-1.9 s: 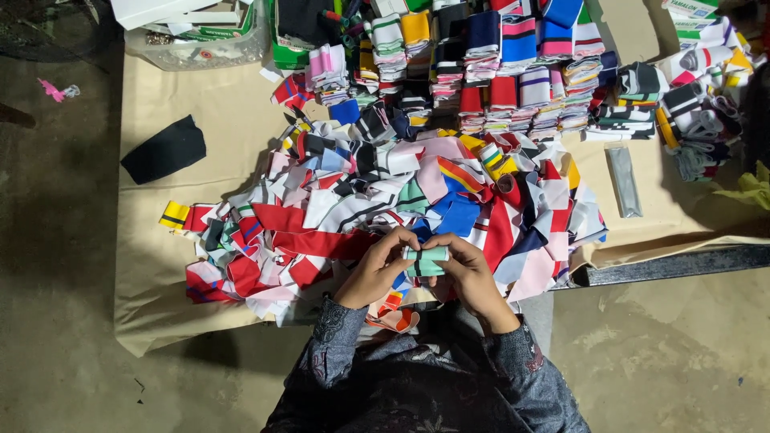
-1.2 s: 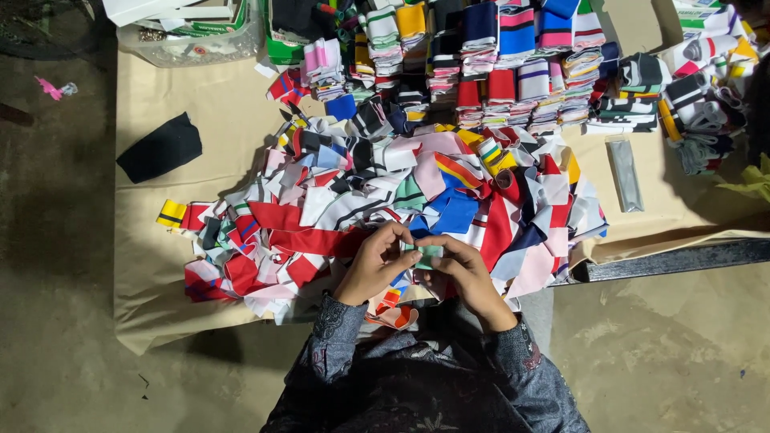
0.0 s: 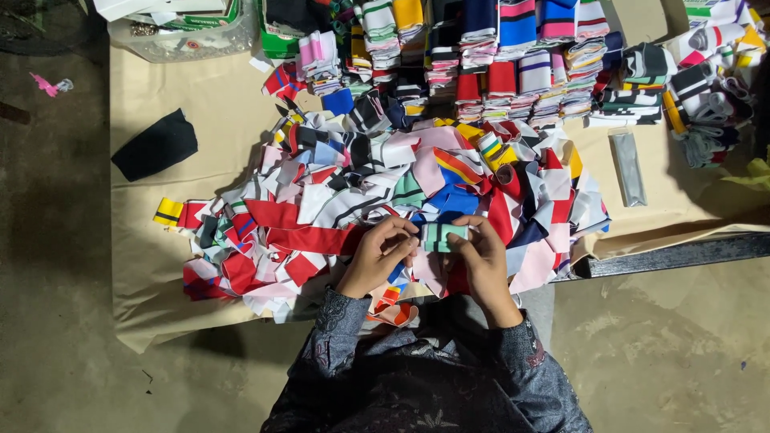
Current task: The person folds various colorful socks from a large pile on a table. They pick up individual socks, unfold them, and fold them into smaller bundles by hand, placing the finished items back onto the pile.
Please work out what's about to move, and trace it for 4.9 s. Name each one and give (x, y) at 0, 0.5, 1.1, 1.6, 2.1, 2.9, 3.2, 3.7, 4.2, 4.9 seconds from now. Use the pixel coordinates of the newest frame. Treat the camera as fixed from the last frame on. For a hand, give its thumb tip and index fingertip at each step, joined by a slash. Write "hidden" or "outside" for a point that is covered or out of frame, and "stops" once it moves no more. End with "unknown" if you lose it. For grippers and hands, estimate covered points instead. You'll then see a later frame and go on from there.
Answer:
mint green sock with dark stripes: (444, 237) (462, 224) (472, 187) (481, 193) (466, 190) (468, 176) (464, 179) (460, 199) (453, 188) (425, 253)
blue sock with red and yellow stripes: (457, 167) (457, 167) (457, 167) (457, 167) (426, 173) hidden hidden hidden hidden hidden
left hand: (416, 242)/(416, 234) (413, 239)/(416, 232) (414, 243)/(418, 235) (471, 205)/(456, 171) (418, 177)/(426, 179) (442, 182)/(438, 157) (419, 166)/(428, 159) (406, 199)/(402, 174) (352, 234)/(332, 207) (420, 244)/(412, 257)
right hand: (452, 236)/(453, 224) (454, 230)/(458, 213) (481, 190)/(486, 179) (492, 194)/(491, 182) (474, 194)/(472, 180) (472, 188)/(472, 167) (470, 188)/(468, 172) (473, 196)/(473, 189) (462, 188)/(461, 173) (415, 258)/(421, 228)

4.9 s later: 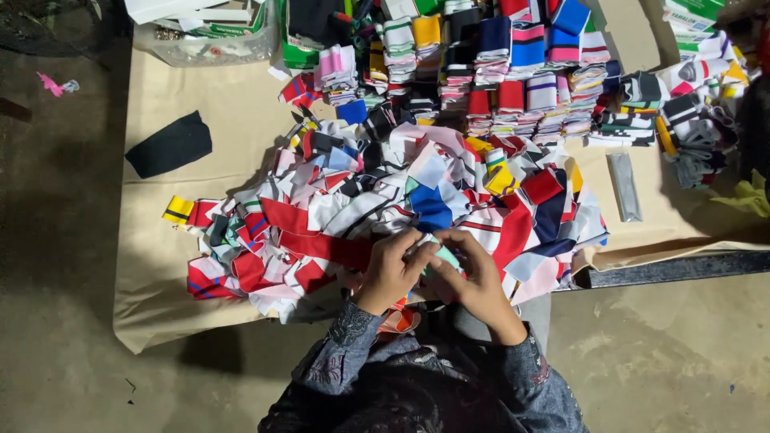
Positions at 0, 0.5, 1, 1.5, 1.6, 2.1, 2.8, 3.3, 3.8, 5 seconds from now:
mint green sock with dark stripes: (440, 255) (444, 263) (428, 251) (446, 267) (450, 265) (473, 270) (401, 115) (383, 115) (349, 77) (362, 62)
left hand: (436, 245)/(427, 259) (442, 262)/(443, 261) (423, 252)/(428, 249) (438, 262)/(445, 245) (451, 261)/(455, 238) (480, 254)/(469, 262) (406, 127)/(406, 120) (381, 120)/(379, 118) (352, 79)/(345, 74) (367, 61)/(363, 52)
right hand: (430, 260)/(436, 231) (451, 265)/(450, 252) (431, 264)/(430, 245) (444, 269)/(439, 260) (448, 267)/(443, 261) (463, 274)/(460, 273) (401, 128)/(398, 127) (402, 121)/(400, 116) (402, 120)/(396, 119) (399, 124)/(392, 121)

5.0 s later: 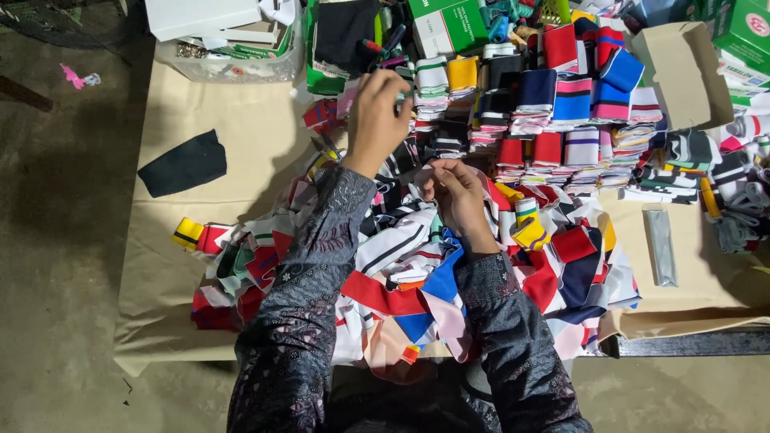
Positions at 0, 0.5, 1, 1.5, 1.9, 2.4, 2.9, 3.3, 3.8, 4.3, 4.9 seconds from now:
mint green sock with dark stripes: (403, 99) (406, 79) stops
pink and white sock: (351, 96) (351, 96) (351, 96) (351, 96) (327, 118) (331, 113) (413, 168) (418, 171) (413, 163) (422, 166) (420, 166)
left hand: (409, 99)/(406, 90) (414, 149)/(410, 133) (401, 209)/(392, 208) (397, 209)/(390, 207) (327, 129)/(327, 117) (325, 119)/(323, 112) (410, 158)/(406, 142) (412, 161)/(415, 157) (412, 163)/(415, 155) (411, 167)/(411, 155) (414, 162)/(414, 154)
right hand: (438, 169)/(431, 166) (439, 170)/(434, 163) (438, 182)/(434, 175) (461, 234)/(475, 206) (454, 220)/(446, 218) (454, 221)/(445, 217) (445, 210)/(458, 202) (416, 153)/(421, 156) (408, 155)/(409, 156) (422, 154)/(423, 158) (422, 158)/(424, 157)

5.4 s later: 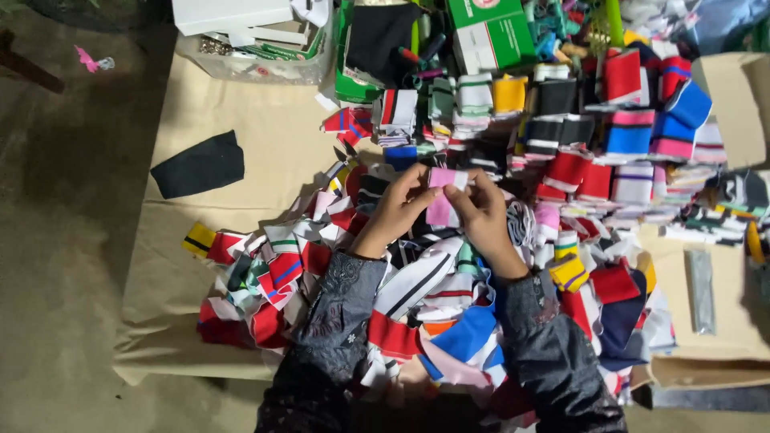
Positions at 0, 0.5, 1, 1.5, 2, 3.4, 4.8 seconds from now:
pink and white sock: (445, 195) (445, 200) (445, 199) (444, 195) (441, 194) (437, 177) (402, 97)
left hand: (445, 189)/(444, 182) (435, 189)/(437, 179) (433, 186)/(435, 173) (429, 186)/(433, 171) (430, 185)/(438, 171) (433, 185)/(430, 175) (413, 124)/(386, 79)
right hand: (448, 187)/(449, 185) (453, 190)/(450, 180) (455, 190)/(446, 181) (449, 191)/(445, 179) (458, 187)/(440, 182) (444, 186)/(444, 179) (428, 193)/(427, 195)

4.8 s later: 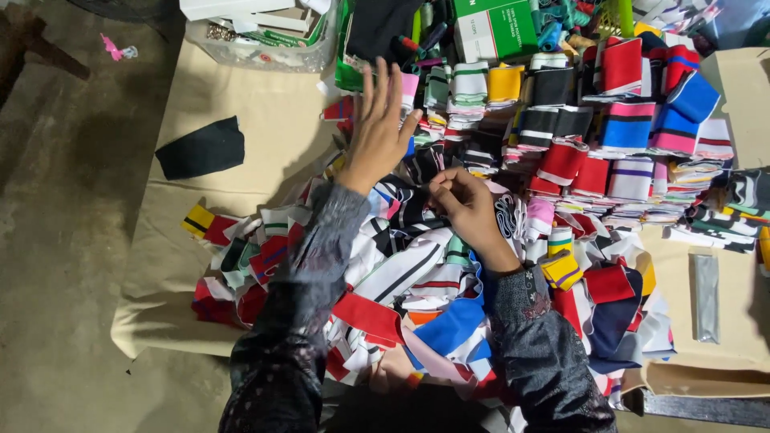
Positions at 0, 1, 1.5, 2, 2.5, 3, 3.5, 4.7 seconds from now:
blue sock with red and yellow stripes: hidden hidden hidden (498, 270) (497, 251) (496, 271) stops
rolled navy and white sock: hidden hidden (506, 285) (693, 288) hidden hidden hidden hidden
white sock with dark stripe: hidden hidden hidden hidden hidden hidden (411, 290) (335, 208)
left hand: (421, 114)/(395, 68) (411, 206)/(410, 208) (486, 252)/(509, 221) (488, 226)/(499, 209) (486, 219)/(470, 232) (487, 233)/(494, 201) (315, 270)/(294, 243) (355, 230)/(308, 181)
right hand: (432, 183)/(431, 186) (498, 244)/(514, 222) (496, 291)/(498, 289) (669, 289)/(645, 300) (570, 290)/(582, 288) (585, 286)/(587, 286) (589, 283)/(591, 288) (581, 284)/(584, 287)

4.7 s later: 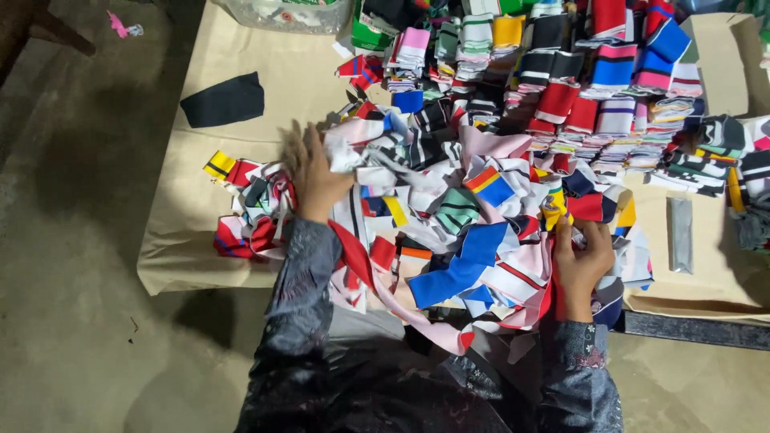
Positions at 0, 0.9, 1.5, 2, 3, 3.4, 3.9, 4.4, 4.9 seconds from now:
long red sock: (353, 253) (353, 253) (346, 262) (547, 232) (502, 220) (499, 220) (499, 220) (499, 220) (511, 228)
white sock with dark stripe: (343, 154) (337, 153) (329, 159) (337, 172) (351, 174) (351, 174) (351, 174) (351, 174) hidden
left hand: (361, 174)/(319, 125) (356, 163)/(328, 139) (351, 171)/(322, 123) (356, 210)/(333, 179) (389, 236)/(373, 209) (389, 235)/(374, 209) (389, 235)/(375, 209) (388, 234)/(374, 209) (377, 232)/(370, 225)
right hand: (565, 218)/(567, 220) (554, 247)/(576, 242) (366, 294)/(358, 300) (606, 248)/(602, 252) (539, 257)/(545, 257) (540, 260)/(544, 260) (540, 260)/(546, 259) (539, 260)/(545, 257) (568, 237)/(612, 216)

